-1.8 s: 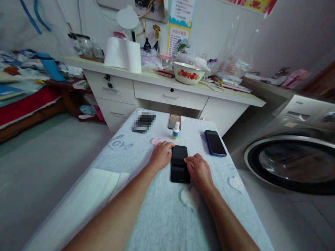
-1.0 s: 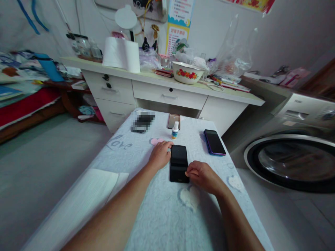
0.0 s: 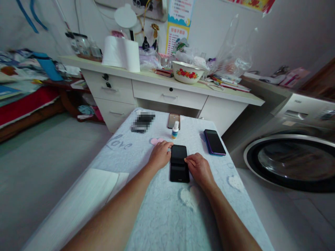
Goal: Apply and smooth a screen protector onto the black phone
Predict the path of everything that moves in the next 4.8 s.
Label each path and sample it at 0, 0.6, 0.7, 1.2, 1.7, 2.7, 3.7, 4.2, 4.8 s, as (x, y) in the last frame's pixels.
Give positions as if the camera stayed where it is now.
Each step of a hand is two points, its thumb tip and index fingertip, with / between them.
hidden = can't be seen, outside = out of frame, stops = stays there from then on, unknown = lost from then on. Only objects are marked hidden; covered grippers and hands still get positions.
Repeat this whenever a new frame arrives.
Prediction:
small yellowish scraper: (185, 160) (186, 168) (186, 170) (186, 173) (184, 174) (180, 175) stops
right hand: (188, 160)/(185, 161) (189, 168)/(187, 169) (188, 170)/(187, 171) (188, 173)/(188, 175) (187, 174)/(185, 176) (182, 175)/(181, 177) (183, 176)/(182, 178) (183, 175)/(180, 177) (181, 175)/(180, 177)

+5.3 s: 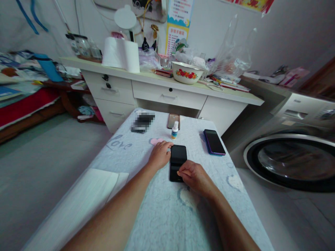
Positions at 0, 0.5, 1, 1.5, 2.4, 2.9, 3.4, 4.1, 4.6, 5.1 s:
small yellowish scraper: (178, 173) (179, 173) (179, 172) (182, 168) (183, 171) (179, 176) (181, 179) (183, 182) (188, 183) (181, 183)
right hand: (180, 173)/(179, 175) (181, 173)/(180, 174) (180, 172)/(179, 173) (185, 168)/(183, 169) (185, 171)/(183, 173) (180, 176)/(179, 180) unknown

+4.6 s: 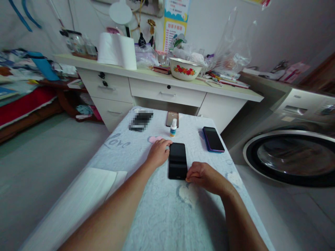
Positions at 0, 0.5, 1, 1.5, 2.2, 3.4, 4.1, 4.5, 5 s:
small yellowish scraper: (187, 181) (180, 180) (170, 179) (176, 172) (176, 177) (185, 162) (178, 173) (177, 174) (181, 166)
right hand: (192, 179)/(188, 183) (184, 178)/(180, 182) (176, 179)/(172, 185) (180, 173)/(177, 175) (178, 176)/(175, 178) (187, 161)/(185, 163) (180, 173)/(178, 175) (180, 174)/(178, 175) (183, 165)/(181, 166)

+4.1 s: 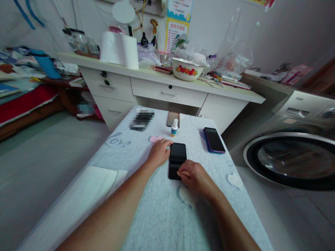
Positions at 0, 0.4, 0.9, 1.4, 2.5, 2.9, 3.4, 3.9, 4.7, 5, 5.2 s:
small yellowish scraper: (178, 174) (177, 174) (181, 166) (185, 162) (179, 171) (179, 172) (182, 171) (183, 164) (185, 162) (185, 164) (185, 165)
right hand: (181, 174)/(179, 176) (180, 175)/(178, 175) (183, 166)/(182, 166) (187, 162)/(185, 164) (181, 171)/(179, 172) (181, 172)/(180, 175) (184, 170)/(183, 171) (185, 164)/(184, 164) (186, 162)/(186, 164) (187, 163)/(186, 165) (186, 165)/(186, 166)

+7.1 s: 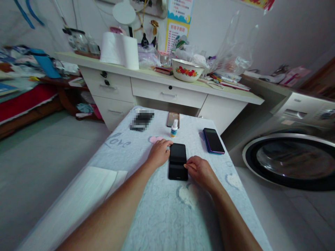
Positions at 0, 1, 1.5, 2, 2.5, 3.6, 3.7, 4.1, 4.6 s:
small yellowish scraper: (185, 166) (185, 175) (184, 164) (184, 162) (182, 168) (181, 175) (182, 175) (185, 175) (188, 175)
right hand: (187, 166)/(186, 167) (186, 176)/(187, 176) (186, 163)/(186, 164) (185, 161)/(185, 163) (184, 168)/(183, 170) (182, 175)/(182, 177) (183, 175)/(183, 178) (186, 175)/(188, 178) (189, 174)/(191, 177)

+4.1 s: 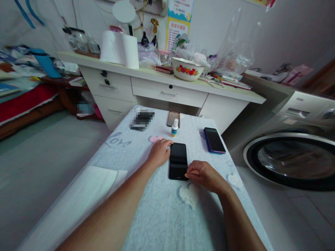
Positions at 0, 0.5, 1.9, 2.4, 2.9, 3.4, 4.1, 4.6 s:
small yellowish scraper: (186, 175) (189, 175) (172, 177) (170, 177) (183, 180) (187, 180) (171, 178) (171, 168)
right hand: (187, 175)/(189, 178) (190, 174)/(191, 177) (177, 178)/(173, 182) (177, 178)/(173, 183) (187, 179)/(185, 182) (190, 178)/(188, 181) (176, 178)/(174, 183) (174, 168)/(172, 174)

